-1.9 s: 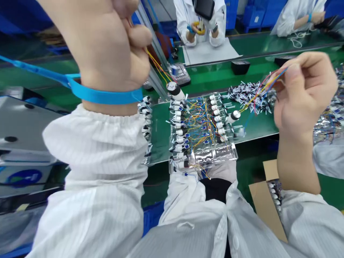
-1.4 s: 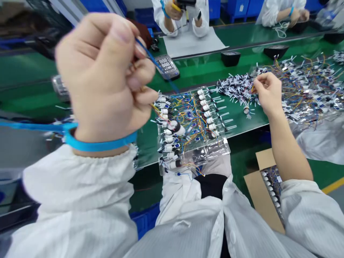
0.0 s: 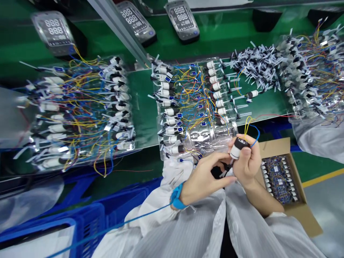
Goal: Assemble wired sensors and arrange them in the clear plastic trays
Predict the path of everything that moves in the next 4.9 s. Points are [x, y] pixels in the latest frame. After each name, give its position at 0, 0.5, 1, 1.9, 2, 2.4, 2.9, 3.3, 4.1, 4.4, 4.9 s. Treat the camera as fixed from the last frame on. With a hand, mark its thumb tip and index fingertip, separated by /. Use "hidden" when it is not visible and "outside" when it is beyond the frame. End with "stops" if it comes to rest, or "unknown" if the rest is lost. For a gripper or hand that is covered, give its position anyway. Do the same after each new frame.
white and black wired sensor: [237, 149] [207, 148] [199, 135] [210, 137] [209, 141] [205, 146] [205, 147] [206, 149] [208, 152] [208, 150] [215, 164]
left hand: [236, 183]/[232, 160] [196, 156]/[205, 147] [204, 137]/[202, 122] [221, 136]/[222, 135] [221, 139]/[222, 140] [219, 145]/[221, 146] [220, 145]/[222, 145] [222, 147]/[223, 147] [223, 149]/[226, 152] [224, 151]/[225, 152] [230, 174]/[230, 164]
right hand: [243, 148]/[237, 137] [244, 148]/[248, 137] [219, 139]/[219, 130] [227, 140]/[229, 137] [227, 141]/[228, 137] [222, 145]/[223, 142] [221, 145]/[222, 143] [225, 149]/[226, 145] [229, 153]/[230, 152] [229, 156]/[228, 151] [235, 171]/[233, 167]

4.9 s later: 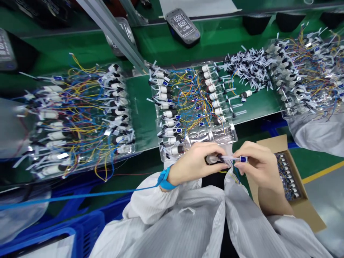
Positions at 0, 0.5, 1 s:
white and black wired sensor: [214, 159] [216, 147] [223, 137]
left hand: [228, 167]/[228, 159] [200, 150]/[202, 135] [212, 158]/[213, 144]
right hand: [233, 164]/[230, 160] [249, 133]/[248, 139] [236, 142]/[240, 136]

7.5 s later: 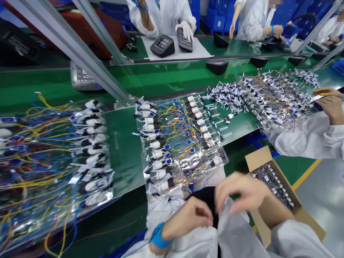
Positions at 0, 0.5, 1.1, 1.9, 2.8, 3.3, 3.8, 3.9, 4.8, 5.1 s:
white and black wired sensor: [230, 117] [229, 118] [251, 132] [172, 187] [191, 190] [192, 189] [193, 188] [193, 187] [201, 186] [222, 184]
left hand: [217, 223]/[211, 226] [233, 234]/[219, 241] [228, 168]/[222, 150] [158, 173]/[165, 170] [200, 186]/[200, 186] [202, 186]/[203, 185] [200, 183]/[203, 183] [201, 183]/[203, 183] [211, 183]/[214, 184] [223, 190]/[226, 180]
right hand: [230, 224]/[222, 224] [224, 120]/[223, 120] [265, 122]/[258, 129] [242, 162]/[239, 160] [207, 187]/[204, 182] [207, 188]/[206, 185] [206, 185]/[202, 187] [205, 185]/[202, 185] [214, 185]/[213, 180] [265, 190]/[261, 194]

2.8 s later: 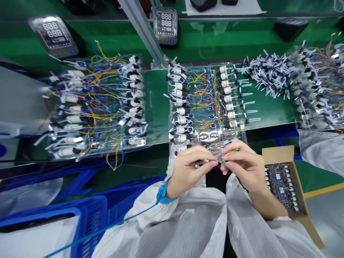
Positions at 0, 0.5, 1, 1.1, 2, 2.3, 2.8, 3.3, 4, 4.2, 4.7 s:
white and black wired sensor: [211, 162] [211, 161] [212, 160] [212, 160] [218, 161] [243, 167] [272, 150] [245, 127] [231, 142] [239, 127] [243, 140]
left hand: [217, 162]/[218, 161] [219, 162]/[220, 161] [217, 159]/[221, 160] [218, 159]/[221, 160] [228, 162]/[231, 164] [241, 174]/[247, 165] [230, 136]/[235, 135] [225, 137]/[224, 130] [239, 131]/[240, 138] [240, 124]/[244, 120] [246, 124]/[244, 133]
right hand: [224, 165]/[225, 159] [224, 165]/[224, 162] [222, 162]/[220, 163] [222, 162]/[220, 161] [230, 166]/[231, 160] [294, 193]/[287, 194] [330, 138]/[312, 137] [270, 115]/[261, 114] [274, 137]/[275, 124] [273, 138]/[275, 120] unknown

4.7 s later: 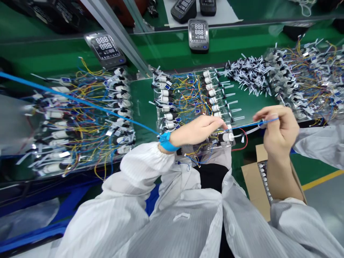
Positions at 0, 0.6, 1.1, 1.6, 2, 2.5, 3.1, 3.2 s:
white and black wired sensor: [226, 137] [225, 132] [221, 132] [216, 132] [219, 131] stops
white and black wired sensor: [219, 123] [219, 123] [219, 123] [219, 123] [219, 123] [222, 123] [252, 127] [252, 126]
left hand: [225, 120]/[227, 130] [224, 135]/[219, 133] [209, 134]/[212, 133] [196, 153]/[199, 149] [213, 148]/[219, 136] [213, 143]/[216, 134] [208, 120]/[211, 118] [209, 120]/[211, 118]

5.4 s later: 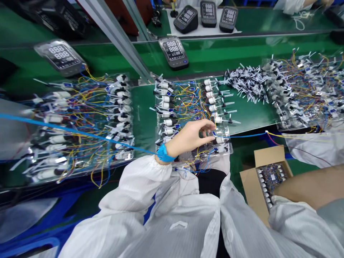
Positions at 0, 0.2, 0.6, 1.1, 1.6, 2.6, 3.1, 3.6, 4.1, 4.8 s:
white and black wired sensor: hidden [333, 145] [238, 160] [222, 162] [219, 159] [225, 159] [226, 162] [247, 151] [218, 131] [218, 131]
left hand: [214, 137]/[215, 131] [213, 140]/[210, 134] [212, 164]/[212, 156] [211, 156]/[208, 147] [215, 157]/[215, 150] [218, 160]/[221, 155] [221, 164]/[224, 159] [202, 166]/[201, 171] [198, 150]/[197, 155] [201, 151]/[202, 147]

